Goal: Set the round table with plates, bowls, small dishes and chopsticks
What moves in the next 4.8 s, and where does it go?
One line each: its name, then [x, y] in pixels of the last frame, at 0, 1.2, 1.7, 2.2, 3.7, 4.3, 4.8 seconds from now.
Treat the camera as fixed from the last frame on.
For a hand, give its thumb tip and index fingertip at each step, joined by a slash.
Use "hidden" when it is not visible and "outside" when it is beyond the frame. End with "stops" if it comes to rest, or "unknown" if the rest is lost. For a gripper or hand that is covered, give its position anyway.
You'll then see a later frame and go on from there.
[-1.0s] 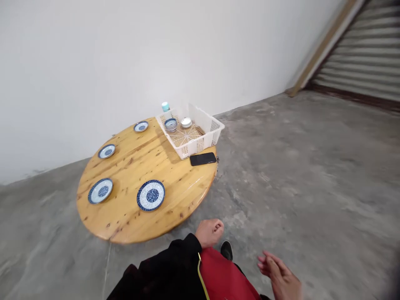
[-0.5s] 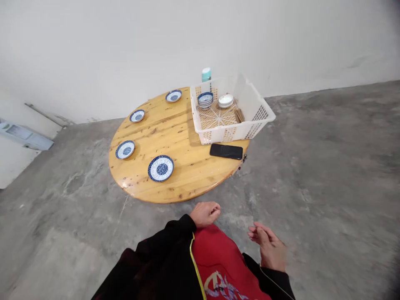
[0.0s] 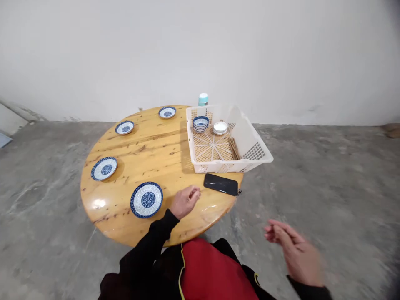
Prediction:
blue and white patterned bowl: [201, 123] [203, 125] [209, 113] [171, 123] [158, 142] stops
left hand: [198, 193]/[201, 194] [202, 125]/[199, 128] unknown

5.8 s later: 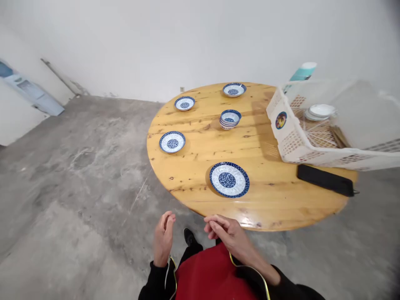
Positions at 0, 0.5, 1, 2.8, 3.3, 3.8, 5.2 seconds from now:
blue and white patterned bowl: [231, 118] [231, 118] [231, 118] [249, 139] [234, 179] [233, 182] [233, 182]
blue and white patterned bowl: hidden hidden hidden [234, 113] [234, 113] [234, 113] [194, 125]
left hand: [174, 215]/[174, 214] [162, 193]/[164, 193] [178, 149]/[179, 152] [236, 130]/[234, 130] [227, 166]/[229, 168] [231, 150]/[228, 151] [186, 124]/[185, 122]
right hand: [210, 221]/[205, 223] [180, 197]/[179, 201] [193, 156]/[190, 160] [253, 149]/[252, 150] [238, 188]/[239, 188] [248, 179]/[248, 182] unknown

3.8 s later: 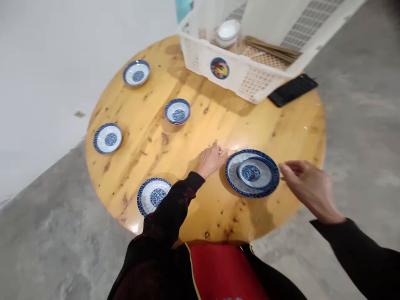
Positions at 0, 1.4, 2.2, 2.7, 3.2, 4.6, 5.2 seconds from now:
blue and white patterned bowl: [177, 111] [160, 169] [158, 200] stops
left hand: [223, 150]/[220, 152] [149, 178]/[147, 177] [146, 211]/[147, 208] [131, 207]/[134, 209] [131, 210]/[134, 212] [90, 284]/[95, 284] [44, 230]/[51, 230]

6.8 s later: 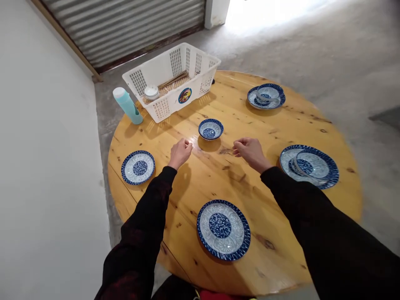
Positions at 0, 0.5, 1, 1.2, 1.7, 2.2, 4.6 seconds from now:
blue and white patterned bowl: [211, 129] [212, 130] [221, 127] [233, 166] [230, 230] [226, 229] [222, 229]
blue and white patterned bowl: hidden hidden hidden [214, 133] [214, 133] [214, 133] [142, 166]
left hand: [190, 144]/[190, 148] [202, 131]/[201, 129] [204, 131]/[204, 128] [215, 170]/[215, 159] [214, 233]/[213, 217] [212, 232]/[210, 216] [132, 172]/[135, 178]
right hand: [234, 146]/[234, 148] [222, 133]/[222, 135] [233, 137]/[233, 139] [246, 176]/[249, 181] [247, 240]/[250, 242] [242, 238]/[246, 242] [155, 168]/[155, 170]

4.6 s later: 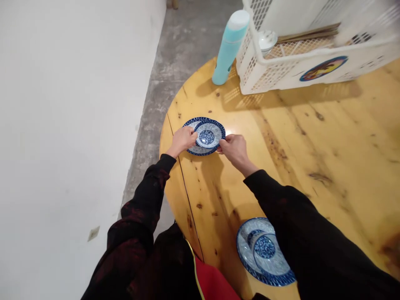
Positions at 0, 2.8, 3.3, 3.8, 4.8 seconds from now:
left hand: [194, 135]/[194, 143] outside outside unknown

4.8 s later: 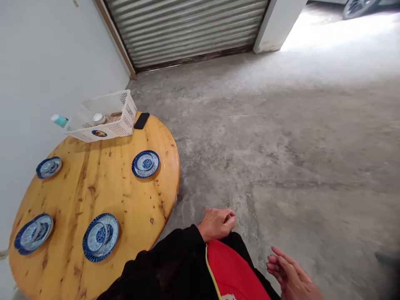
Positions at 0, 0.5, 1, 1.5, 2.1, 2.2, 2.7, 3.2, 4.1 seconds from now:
stack of small white dishes: [99, 118] [99, 118] [99, 118] [99, 118] [99, 118] [99, 118] [101, 120] [104, 123] [108, 125]
left hand: [232, 219]/[236, 222] [213, 146]/[217, 149] [201, 127]/[204, 128] [169, 113]/[172, 114] [149, 124]/[152, 126] [147, 125]/[149, 127] [115, 109]/[115, 110] [119, 112]/[119, 112] [109, 119]/[108, 123]
right hand: [275, 255]/[272, 251] [242, 139]/[237, 146] [214, 114]/[212, 120] unknown

